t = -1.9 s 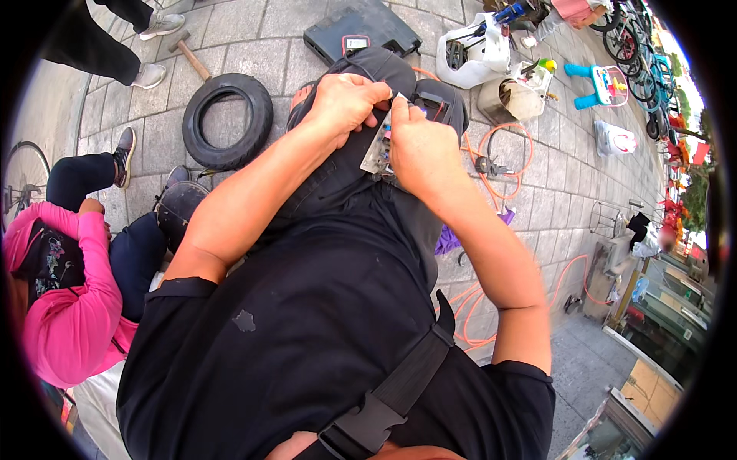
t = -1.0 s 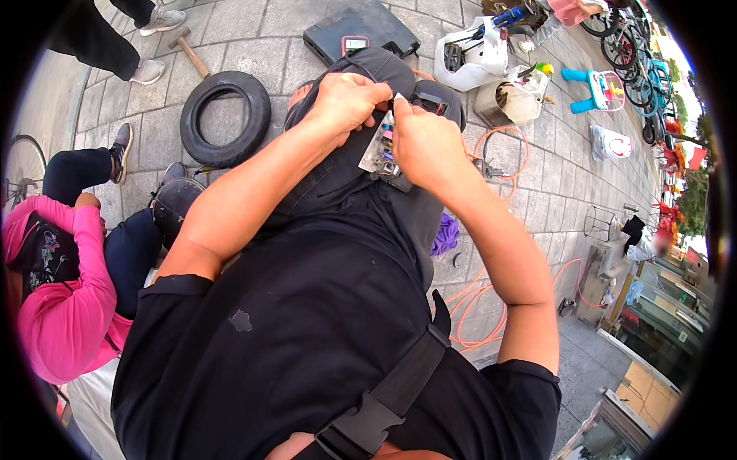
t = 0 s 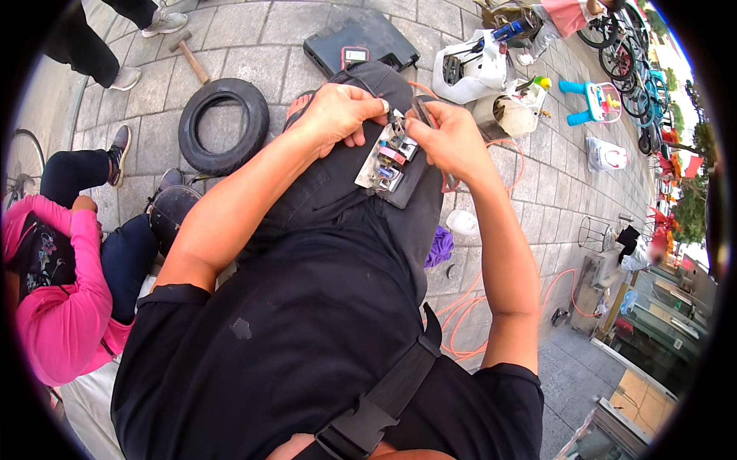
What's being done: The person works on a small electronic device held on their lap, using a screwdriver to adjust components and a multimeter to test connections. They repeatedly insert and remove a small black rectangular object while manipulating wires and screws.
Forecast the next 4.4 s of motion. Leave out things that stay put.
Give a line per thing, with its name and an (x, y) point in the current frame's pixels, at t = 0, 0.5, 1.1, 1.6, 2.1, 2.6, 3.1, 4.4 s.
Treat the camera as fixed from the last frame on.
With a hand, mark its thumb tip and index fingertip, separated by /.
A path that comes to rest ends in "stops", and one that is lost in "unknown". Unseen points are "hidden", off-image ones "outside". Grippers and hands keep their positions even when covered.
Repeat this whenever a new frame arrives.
slim utility knife: (427, 121) (405, 109) (409, 105) (404, 108) (403, 104) (400, 103) (399, 105) (421, 125)
left hand: (388, 105)/(380, 116) (385, 114)/(381, 119) (381, 113)/(381, 122) (381, 114)/(380, 122) (377, 115)/(376, 122) (382, 118)/(377, 126) (377, 121)/(375, 127) (379, 104)/(373, 118)
right hand: (410, 125)/(410, 123) (393, 115)/(399, 118) (393, 113)/(399, 123) (388, 122)/(397, 123) (389, 118)/(389, 124) (388, 118)/(391, 120) (387, 119)/(391, 123) (407, 113)/(398, 118)

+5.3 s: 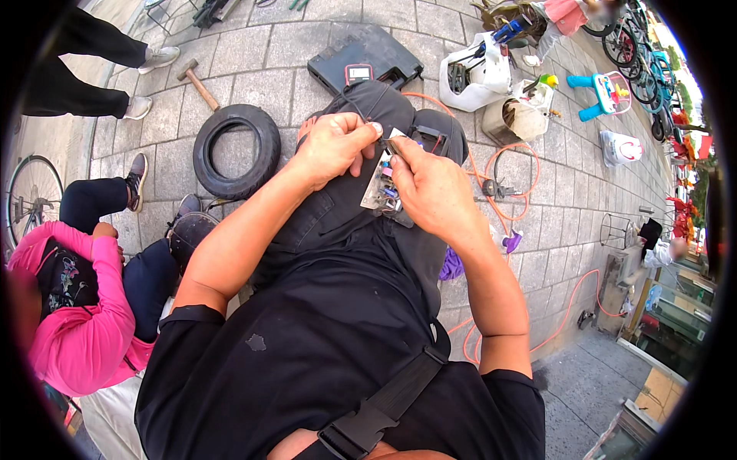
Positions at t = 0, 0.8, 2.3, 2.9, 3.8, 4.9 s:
slim utility knife: (393, 149) (384, 145) (388, 147) (389, 146) (393, 148) (404, 132)
left hand: (381, 127)/(370, 145) (377, 123)/(367, 143) (382, 123)/(376, 142) (383, 122)/(375, 141) (383, 120)/(377, 136) (367, 114)/(367, 133)
right hand: (397, 163)/(397, 145) (389, 161)/(393, 144) (393, 161)/(397, 149) (391, 161)/(395, 153) (393, 159)/(397, 154) (389, 143)/(396, 138)

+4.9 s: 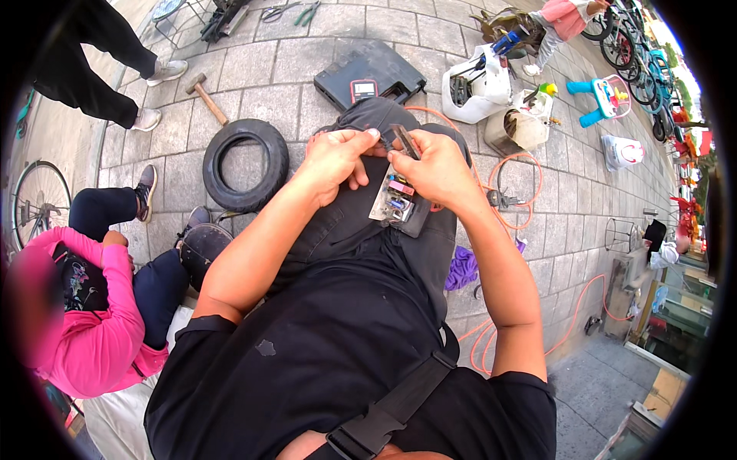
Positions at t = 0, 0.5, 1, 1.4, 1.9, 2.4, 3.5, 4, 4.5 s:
left hand: (373, 130)/(374, 148) (384, 154)/(382, 150) (380, 148)/(381, 162) (382, 148)/(382, 163) (376, 148)/(382, 158) (381, 148)/(387, 158) (383, 146)/(388, 159) (385, 159)/(388, 161) (389, 158)/(390, 156)
right hand: (395, 157)/(401, 152) (405, 157)/(404, 148) (401, 159)/(400, 150) (401, 159)/(401, 149) (398, 152)/(396, 142) (391, 155)/(402, 160) (390, 161)/(395, 158) (390, 160)/(395, 158) (417, 168)/(421, 157)

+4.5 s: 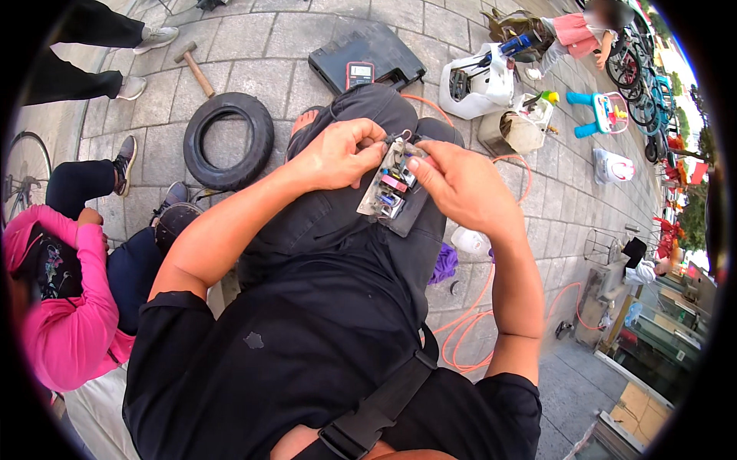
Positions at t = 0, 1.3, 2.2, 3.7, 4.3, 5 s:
slim utility knife: hidden hidden hidden (487, 181) (499, 235) (474, 212)
left hand: (384, 150)/(384, 147) (382, 153)/(383, 141) (380, 149)/(379, 142) (363, 132)/(366, 112) (249, 143)/(247, 140) (261, 168)/(236, 156)
right hand: (414, 165)/(419, 153) (399, 166)/(420, 162) (472, 147)/(489, 155) (483, 173)/(473, 169) (507, 219)/(495, 222) (468, 195)/(462, 196)

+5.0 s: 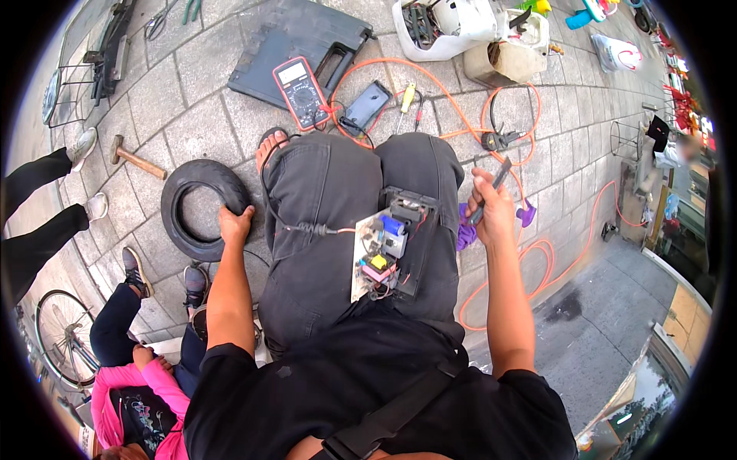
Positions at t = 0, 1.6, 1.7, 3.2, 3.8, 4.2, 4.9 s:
slim utility knife: (489, 192) (409, 96) (411, 94) (391, 184) (411, 198) (399, 200) (393, 229)
black rectangular charger cover: (365, 107) (382, 100) (387, 97) (312, 324) (325, 290) (332, 317) (331, 319)
left hand: (252, 208)/(223, 207) (234, 188)/(213, 185) (234, 186)/(213, 183) (339, 317)/(304, 296) (322, 279)/(306, 258) (328, 250)/(323, 227) (331, 240)/(327, 233)
right hand: (477, 176)/(471, 173) (401, 104)/(404, 93) (405, 102)/(408, 91) (362, 204)/(359, 191) (390, 219)/(385, 209) (383, 220)/(377, 205) (412, 241)/(394, 223)

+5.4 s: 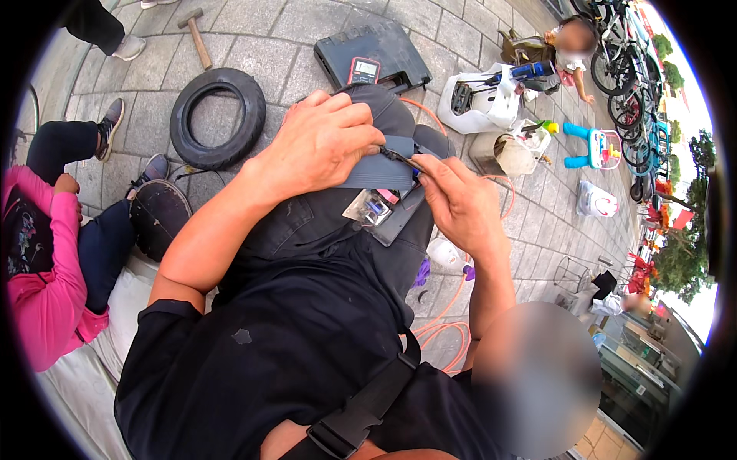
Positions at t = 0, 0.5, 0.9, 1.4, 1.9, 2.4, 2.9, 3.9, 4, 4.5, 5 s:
slim utility knife: (417, 168) (426, 174) (433, 170) (429, 172) (427, 173) (427, 177) (429, 175) (425, 178) (422, 176) (424, 183) (424, 175)
left hand: (366, 150)/(375, 142) (373, 157)/(381, 143) (372, 154)/(381, 142) (370, 154)/(381, 141) (371, 157)/(381, 143) (374, 163)/(388, 146) stops
right hand: (428, 180)/(419, 158) (428, 185)/(424, 157) (435, 200)/(433, 181) (434, 192)/(435, 169) (435, 193)/(438, 170) (434, 197)/(437, 172) (434, 193)/(436, 168) (430, 198)/(434, 171) (428, 194)/(431, 167) (434, 200)/(435, 173) (429, 192)/(434, 167)

